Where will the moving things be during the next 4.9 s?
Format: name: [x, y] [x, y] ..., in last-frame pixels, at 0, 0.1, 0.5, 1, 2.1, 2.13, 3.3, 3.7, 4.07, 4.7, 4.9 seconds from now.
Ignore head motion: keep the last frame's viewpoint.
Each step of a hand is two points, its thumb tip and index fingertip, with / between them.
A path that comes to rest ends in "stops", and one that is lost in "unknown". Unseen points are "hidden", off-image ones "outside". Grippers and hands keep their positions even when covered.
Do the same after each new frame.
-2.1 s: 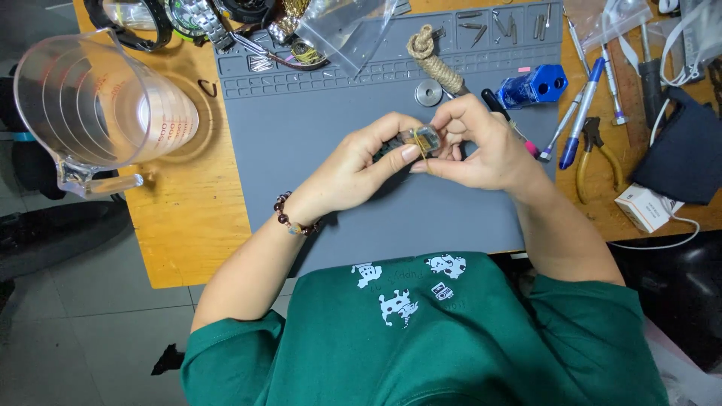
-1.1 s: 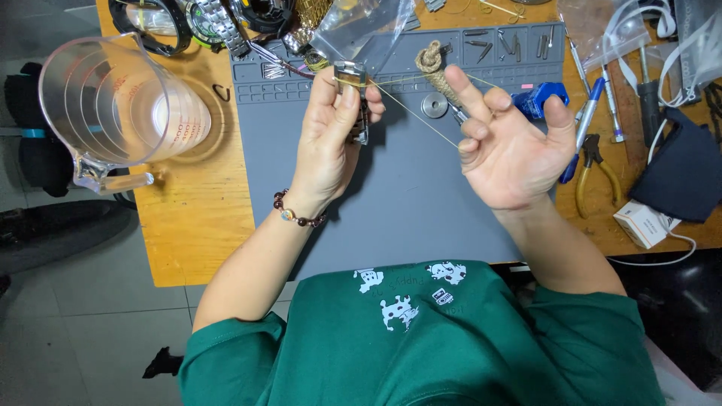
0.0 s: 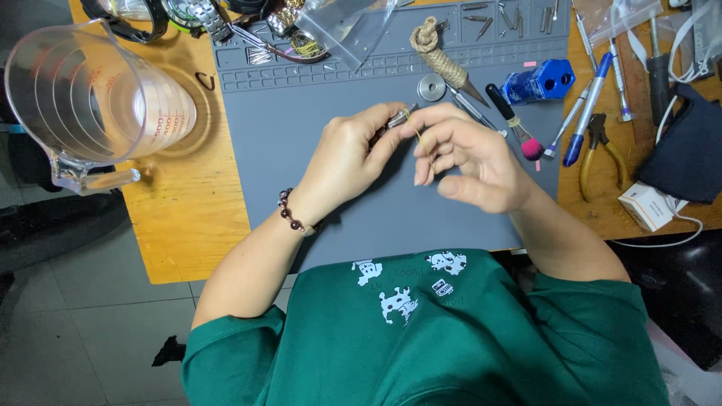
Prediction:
silver metal-link wristwatch: [398, 117] [394, 103] [362, 70] [341, 54] [400, 104] [402, 106] [381, 83] [351, 59] [350, 58] [430, 127] [410, 128]
yellow rubber band: [413, 127] [406, 120] [391, 107] [385, 92] [416, 123] [417, 124] [404, 99] [390, 93] [387, 85] [441, 130] [429, 133]
left hand: [403, 130]/[406, 121] [396, 116]/[399, 99] [361, 87]/[360, 58] [339, 72]/[349, 49] [388, 119]/[395, 106] [392, 123]/[398, 112] [380, 93]/[385, 80] [346, 65]/[357, 66] [346, 71]/[357, 66] [416, 140]/[412, 130] [414, 139]/[405, 129]
right hand: [443, 195]/[419, 152] [424, 202]/[419, 173] [431, 173]/[440, 179] [462, 152]/[456, 173] [574, 77]/[435, 84] [573, 76]/[433, 88] [421, 135]/[427, 120] [449, 155]/[456, 174] [522, 87]/[496, 133] [556, 71]/[429, 99] [540, 95]/[421, 117]

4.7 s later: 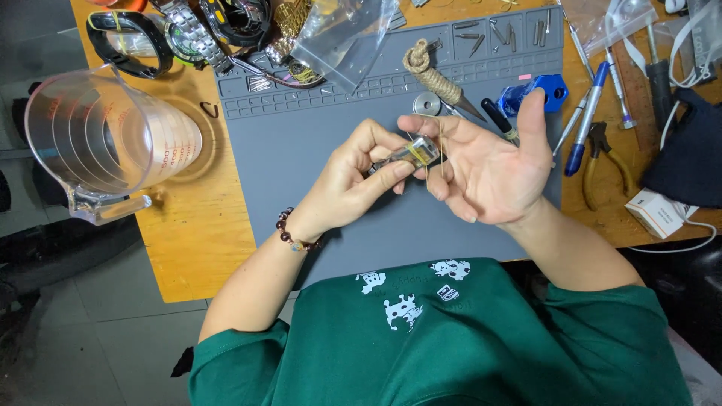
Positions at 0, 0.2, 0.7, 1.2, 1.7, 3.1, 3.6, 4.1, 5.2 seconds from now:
silver metal-link wristwatch: [417, 153] [402, 152] [392, 123] [388, 119] [325, 85] [416, 150] [442, 233] [398, 131] [404, 130]
yellow rubber band: [429, 156] [418, 157] [401, 140] [398, 145] [325, 83] [415, 150] [480, 240] [398, 134] [417, 130]
left hand: [405, 167]/[401, 157] [405, 163]/[397, 152] [388, 138]/[393, 118] [382, 130]/[391, 119] [320, 88]/[339, 96] [404, 153]/[416, 157] [429, 229]/[440, 228] [396, 137]/[400, 138] [400, 141]/[419, 123]
right hand: [539, 95]/[417, 126] [520, 123]/[411, 142] [413, 202]/[410, 178] [404, 198]/[406, 189] [459, 239]/[440, 197] [437, 141]/[427, 141] [654, 243]/[640, 249] [701, 30]/[671, 19] [426, 124]/[430, 129]

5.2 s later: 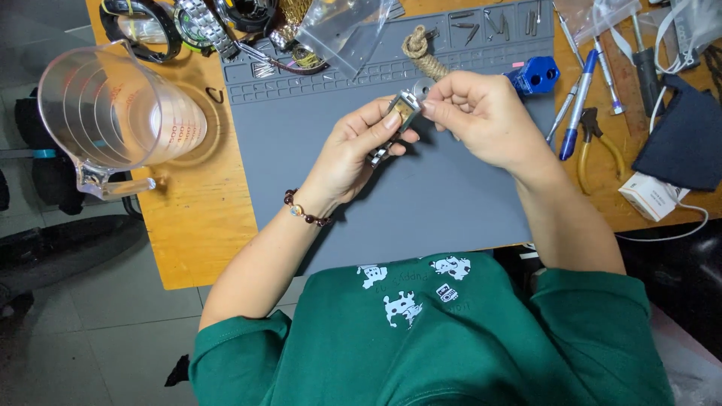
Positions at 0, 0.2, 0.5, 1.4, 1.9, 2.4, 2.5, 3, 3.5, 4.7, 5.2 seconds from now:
silver metal-link wristwatch: [403, 111] [397, 108] [398, 113] [416, 122] [420, 136] [371, 88] [350, 73] [394, 112] [421, 146] [331, 70] [410, 126]
yellow rubber band: [415, 111] [421, 109] [430, 117] [434, 122] [419, 144] [394, 116] [377, 96] [406, 137] [421, 156] [373, 92] [417, 132]
left hand: [399, 120]/[417, 105] [391, 116]/[403, 118] [391, 120]/[412, 115] [407, 131]/[418, 125] [408, 147]/[410, 135] [363, 103]/[376, 93] [348, 89]/[357, 90] [391, 121]/[400, 127] [413, 152]/[423, 145] [329, 86]/[337, 71] [405, 137]/[411, 120]
right hand: [424, 106]/[427, 111] [432, 100]/[434, 107] [439, 100]/[440, 110] [439, 136]/[431, 104] [425, 153]/[418, 132] [422, 133]/[414, 105] [414, 131]/[422, 69] [404, 159]/[399, 121] [420, 185]/[413, 127] [462, 83]/[442, 88] [461, 78]/[435, 86]

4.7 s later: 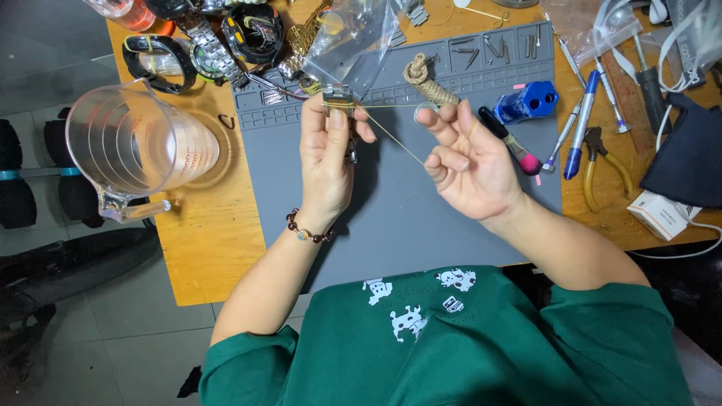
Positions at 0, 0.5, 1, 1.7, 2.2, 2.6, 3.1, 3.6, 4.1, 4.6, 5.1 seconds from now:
silver metal-link wristwatch: [337, 100] [413, 152] [392, 128] [372, 112] [360, 113] [401, 131] [386, 120] [379, 118] [362, 107] [354, 115] [394, 135]
yellow rubber band: [378, 118] [420, 157] [398, 143] [394, 130] [384, 121] [409, 142] [398, 136] [387, 149] [382, 137] [385, 124] [411, 143]
left hand: [335, 115]/[343, 100] [408, 163]/[414, 147] [392, 141]/[386, 129] [365, 121]/[382, 114] [359, 125]/[372, 109] [392, 141]/[402, 129] [385, 131]/[385, 117] [381, 132]/[380, 110] [359, 123]/[366, 108] [353, 127]/[368, 112] [388, 149]/[397, 133]
right hand: [465, 108]/[444, 113] [463, 104]/[437, 112] [408, 175]/[398, 172] [448, 170]/[454, 198] [528, 92]/[440, 112] [540, 99]/[415, 108] [405, 187]/[408, 163] [399, 206]/[400, 193] [413, 213]/[409, 185] [531, 91]/[451, 131] [549, 88]/[438, 119]

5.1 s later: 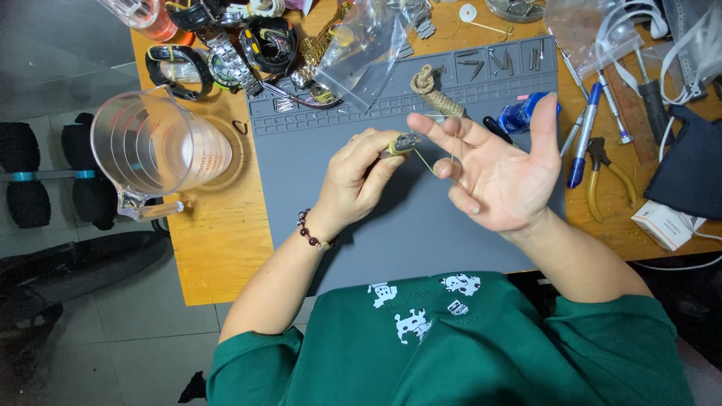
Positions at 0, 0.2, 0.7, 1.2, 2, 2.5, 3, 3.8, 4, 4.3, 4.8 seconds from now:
silver metal-link wristwatch: [402, 144] [412, 157] [401, 137] [382, 121] [382, 135] [409, 139] [403, 158] [398, 130] [404, 132] [394, 127] [396, 126]
yellow rubber band: [417, 152] [422, 163] [410, 154] [400, 139] [403, 142] [420, 148] [417, 156] [397, 132] [404, 132] [394, 126] [395, 124]
left hand: [395, 158]/[404, 143] [407, 164]/[410, 152] [398, 149]/[397, 136] [376, 130]/[389, 131] [379, 148]/[389, 133] [407, 157]/[395, 148] [400, 160]/[391, 161] [393, 139]/[397, 146] [401, 143]/[409, 140] [388, 135]/[404, 127] [391, 134]/[415, 127]
right hand: [551, 102]/[444, 129] [502, 121]/[419, 147] [418, 185]/[419, 176] [423, 187]/[420, 152] [555, 93]/[448, 80] [545, 87]/[438, 78] [441, 214]/[416, 122] [406, 168]/[411, 134] [418, 154]/[408, 153] [406, 174]/[409, 146] [414, 164]/[407, 158]

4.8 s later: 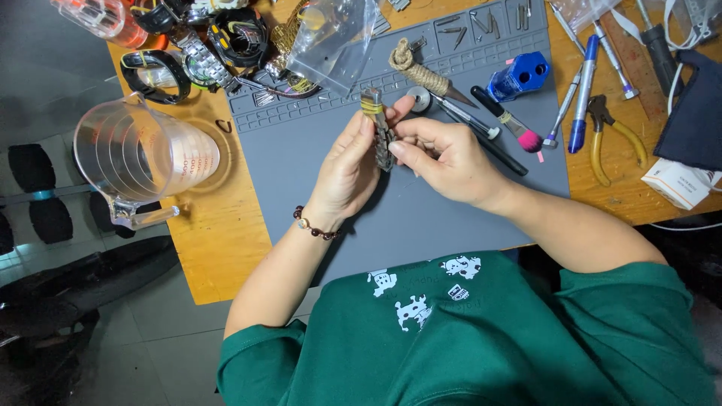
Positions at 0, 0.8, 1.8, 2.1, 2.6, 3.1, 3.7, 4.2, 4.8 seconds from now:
silver metal-link wristwatch: [373, 108] [437, 128] [431, 123] [410, 108] [409, 106] [406, 105] [400, 96] [381, 88] [391, 95]
yellow rubber band: [371, 106] hidden [434, 120] [412, 104] [410, 104] [407, 101] [401, 93] [383, 83] [393, 89]
yellow rubber band: hidden outside outside outside outside outside [462, 32] [426, 89] [430, 107]
left hand: [368, 118]/[393, 107] [417, 160]/[429, 154] [411, 145]/[420, 145] [397, 133]/[407, 131] [396, 134]/[407, 130] [393, 132]/[404, 129] [389, 127]/[397, 121] [375, 131]/[393, 116] [382, 134]/[399, 122]
right hand: [397, 146]/[390, 141] [435, 116]/[429, 119] [476, 71]/[468, 76] outside outside outside outside [434, 82]/[431, 80] [476, 88]/[473, 87]

